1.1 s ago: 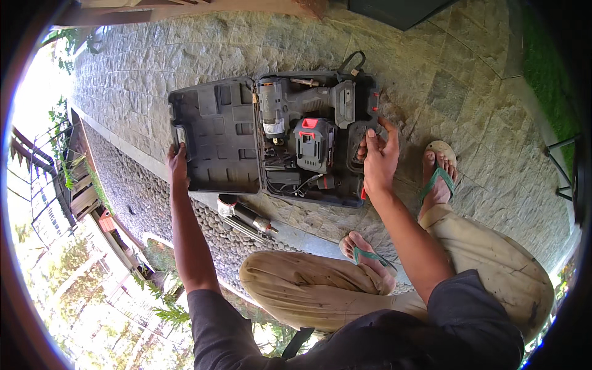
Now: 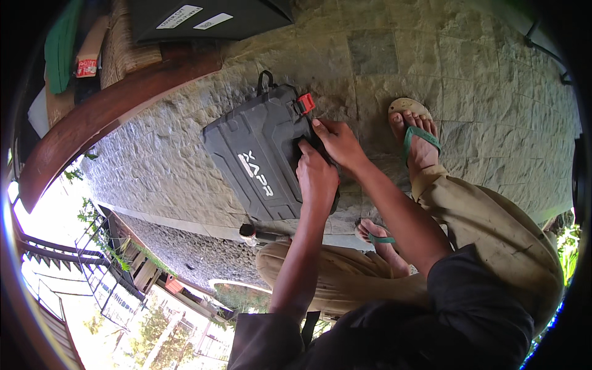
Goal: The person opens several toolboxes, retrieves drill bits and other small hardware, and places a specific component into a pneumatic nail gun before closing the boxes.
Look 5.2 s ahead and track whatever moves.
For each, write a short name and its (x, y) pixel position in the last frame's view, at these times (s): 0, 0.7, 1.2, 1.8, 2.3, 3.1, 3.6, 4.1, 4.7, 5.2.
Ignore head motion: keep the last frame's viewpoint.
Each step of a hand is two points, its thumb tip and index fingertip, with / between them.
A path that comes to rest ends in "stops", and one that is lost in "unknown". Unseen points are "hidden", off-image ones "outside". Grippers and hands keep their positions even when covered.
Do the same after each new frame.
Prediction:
dark gray XAPR tool case with red latches: (268, 155) (267, 154) (267, 158) (267, 158) (267, 160) (246, 152) (256, 140) stops
left hand: (323, 156)/(307, 146) (328, 150)/(306, 143) (340, 165)/(311, 154) (340, 166)/(316, 155) (341, 167)/(331, 166) (275, 122)/(268, 121) (293, 110)/(288, 106) (294, 105)/(291, 102) (300, 111)/(288, 109) (298, 123)/(269, 110)
right hand: (314, 120)/(314, 125) (313, 104)/(313, 101) (329, 112)/(325, 114) (306, 120)/(314, 110) (316, 120)/(318, 109) (323, 168)/(314, 161) (317, 162)/(322, 148) (318, 160)/(324, 150) (335, 150)/(332, 151) (337, 145)/(333, 147)

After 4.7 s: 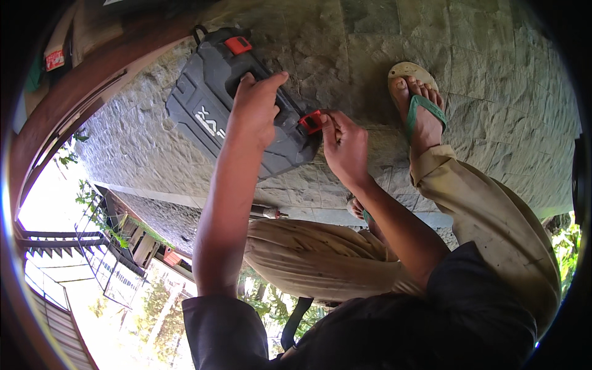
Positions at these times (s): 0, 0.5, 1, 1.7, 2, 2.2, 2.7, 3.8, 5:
dark gray XAPR tool case with red latches: (235, 106) (235, 107) (234, 105) (234, 105) (236, 106) (238, 103) (241, 118) hidden hidden
left hand: (284, 74)/(271, 73) (283, 88)/(251, 75) (276, 88)/(256, 81) (284, 71)/(277, 75) (287, 73)/(279, 74) (292, 75)/(284, 74) (291, 73)/(293, 88) unknown
right hand: (324, 119)/(321, 119) (327, 113)/(322, 115) (317, 114)/(317, 118) (309, 132)/(311, 127) (308, 133)/(316, 117) (314, 131)/(318, 118) (310, 150)/(316, 127) unknown

